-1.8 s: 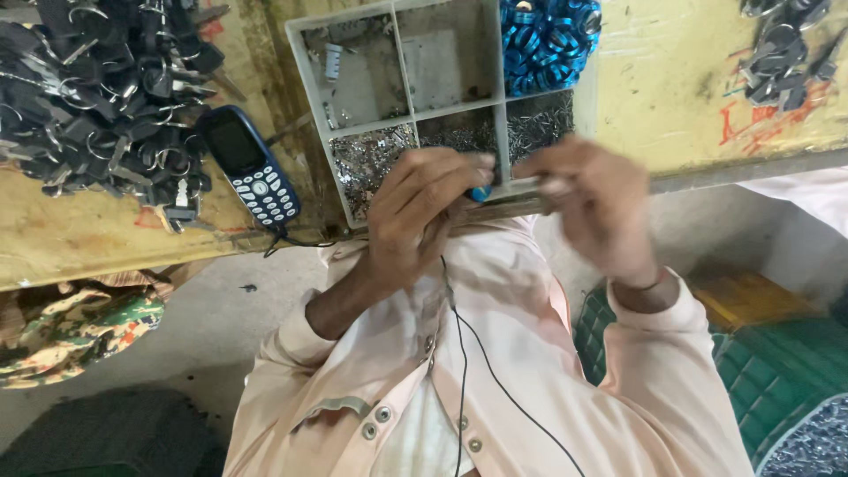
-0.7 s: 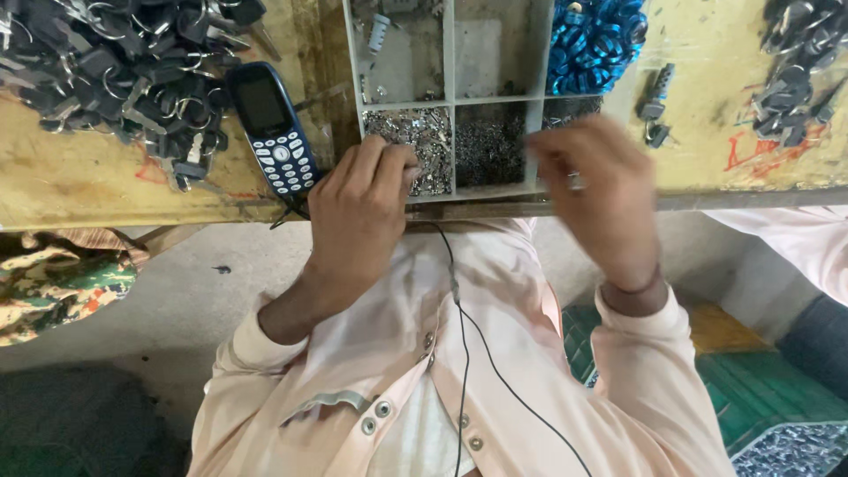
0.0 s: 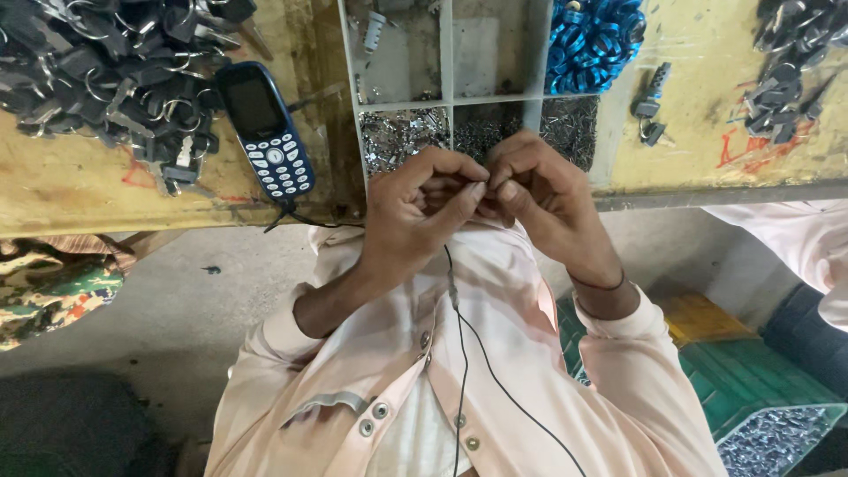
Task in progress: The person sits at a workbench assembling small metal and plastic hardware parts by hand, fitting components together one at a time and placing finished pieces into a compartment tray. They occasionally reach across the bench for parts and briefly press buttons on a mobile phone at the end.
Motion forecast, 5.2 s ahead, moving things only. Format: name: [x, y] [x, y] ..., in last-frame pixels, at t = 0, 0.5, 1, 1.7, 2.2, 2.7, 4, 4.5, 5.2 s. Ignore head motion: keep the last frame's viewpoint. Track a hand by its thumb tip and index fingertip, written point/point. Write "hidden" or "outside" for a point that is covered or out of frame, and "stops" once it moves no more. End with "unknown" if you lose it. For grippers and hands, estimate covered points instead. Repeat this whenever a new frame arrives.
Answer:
grey lock cylinder: [374, 30] [374, 30] [374, 30] [374, 30] [374, 30] [374, 30] [374, 30] [374, 30] [448, 135]
left hand: [474, 189]/[477, 175] [464, 194]/[470, 180] [475, 200]/[475, 189] [482, 204]/[480, 194] [483, 201]/[481, 191] [488, 202]/[485, 194] [461, 211]/[466, 208] [463, 214]/[468, 211] [460, 207]/[467, 200]
right hand: [502, 185]/[499, 182] [486, 190]/[502, 178] [555, 159]/[565, 152] [545, 156]/[556, 148] [554, 171]/[560, 169] [579, 153]/[581, 152] [601, 153]/[603, 154] [604, 171]/[604, 150] [505, 145]/[484, 121]

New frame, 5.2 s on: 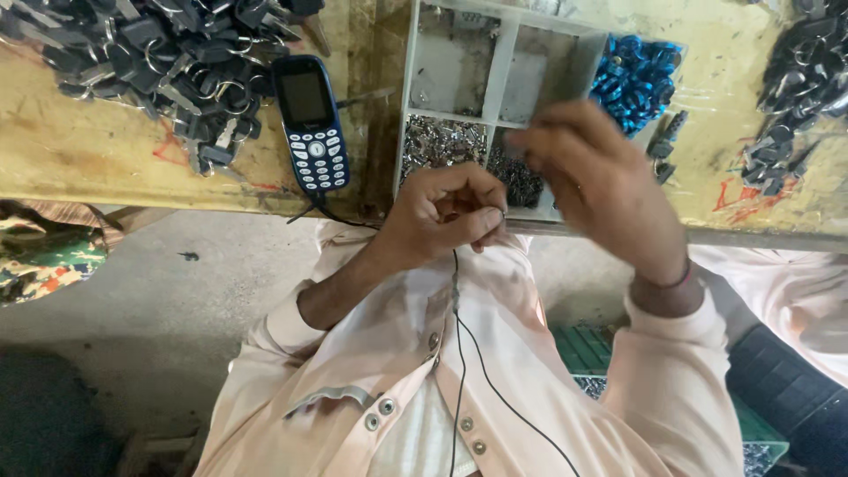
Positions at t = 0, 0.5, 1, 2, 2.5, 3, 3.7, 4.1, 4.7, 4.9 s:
grey lock cylinder: [486, 151] [519, 210] [526, 210] [534, 210] [526, 215] [519, 220] [508, 223] [540, 202] hidden hidden
pair of black keys with lock core: [662, 147] [662, 147] [662, 147] [662, 147] [662, 147] [657, 154] [526, 190] [574, 192] hidden hidden
shiny blue cap: hidden hidden hidden [551, 209] [541, 217] [530, 226] [518, 226] [535, 220] hidden hidden
left hand: [488, 218]/[494, 212] [503, 217]/[492, 216] [510, 220]/[514, 194] [498, 237]/[522, 220] [504, 254]/[522, 232] [521, 238]/[537, 213] [506, 234]/[506, 205] [476, 230]/[469, 237] [435, 191]/[423, 186] [439, 194]/[444, 178]
right hand: [539, 161]/[525, 136] [525, 208]/[525, 190] [514, 209]/[530, 184] [563, 219]/[552, 199] [529, 239]/[544, 199] [643, 190]/[676, 173] [507, 242]/[542, 210] [532, 216]/[553, 124] [495, 189]/[508, 179] [504, 187]/[511, 177]

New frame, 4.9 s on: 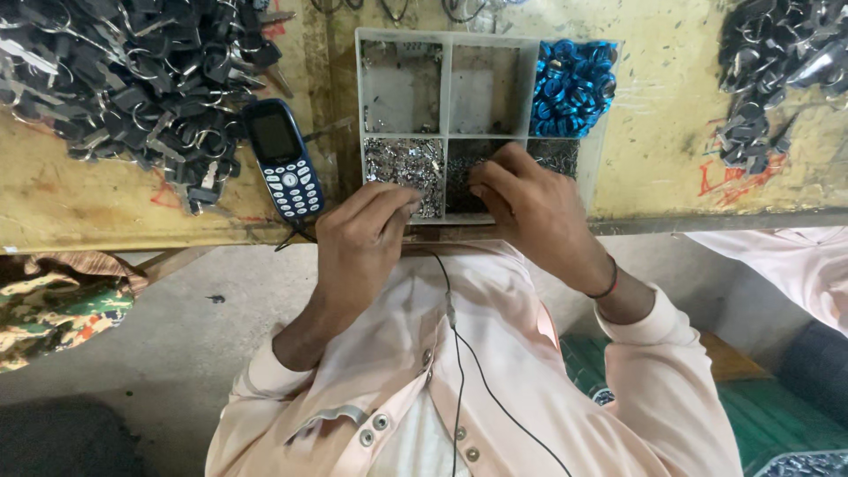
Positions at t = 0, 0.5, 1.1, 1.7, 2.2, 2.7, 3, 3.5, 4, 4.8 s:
grey lock cylinder: [415, 50] [415, 50] [415, 50] [415, 50] [415, 50] [415, 50] [415, 50] [455, 141] [488, 213] [476, 206]
left hand: [414, 209]/[415, 193] [476, 212]/[485, 193] [484, 230]/[483, 217] [480, 228]/[479, 219] [482, 221]/[488, 212] [473, 237]/[481, 231] [461, 230]/[465, 226] [459, 219]/[461, 216] [477, 224]/[466, 223] [475, 214]/[465, 200]
right hand: [479, 196]/[483, 185] [505, 217]/[505, 212] [503, 210]/[516, 194] [556, 189]/[560, 186] [506, 224]/[510, 218] [483, 239]/[490, 230] [477, 233]/[481, 200] [451, 74]/[452, 59] [494, 221]/[491, 196] [500, 219]/[504, 178]

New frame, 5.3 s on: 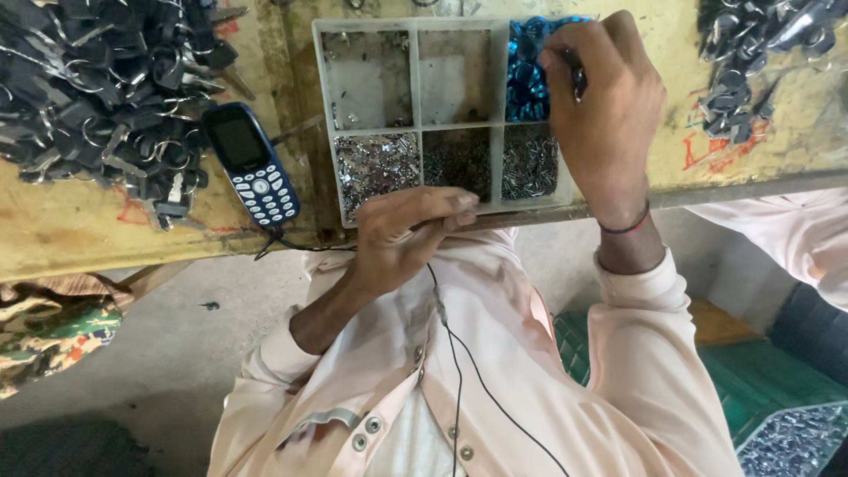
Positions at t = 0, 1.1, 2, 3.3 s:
grey lock cylinder: hidden [474, 207] [446, 195] [458, 203]
shiny blue cap: hidden [482, 210] [456, 197] [466, 206]
left hand: [457, 215]/[464, 203] [466, 236]/[458, 226] [449, 203]/[460, 178] [449, 220]/[464, 189]
right hand: [552, 62]/[559, 57] [498, 212]/[503, 200] outside [500, 200]/[485, 160]

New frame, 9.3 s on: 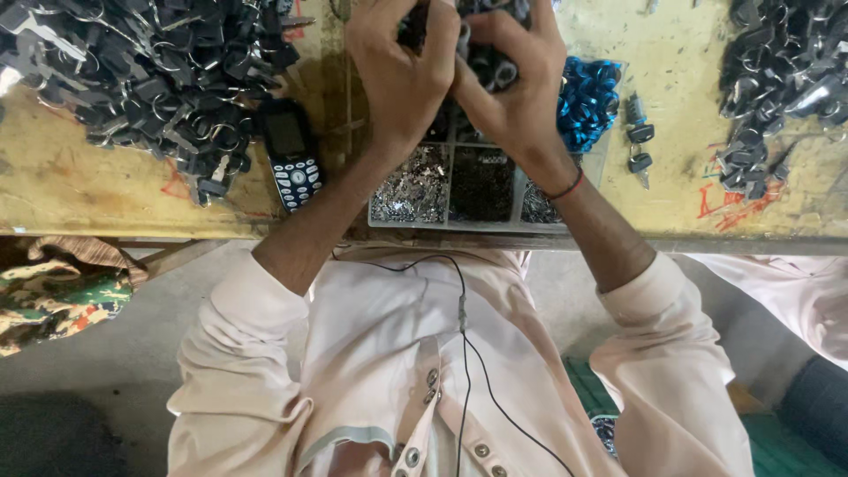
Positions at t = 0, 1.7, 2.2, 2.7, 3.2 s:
handful of grey lock cylinders: [464, 46] [452, 106] [476, 109] [459, 106] [468, 103]
left hand: outside [481, 23]/outside [457, 121]/[472, 46] [446, 135]/[459, 53] [447, 150]/[464, 64]
right hand: [455, 62]/[475, 34] outside [526, 113]/[513, 86] [473, 118]/[492, 55] [496, 198]/[488, 175]

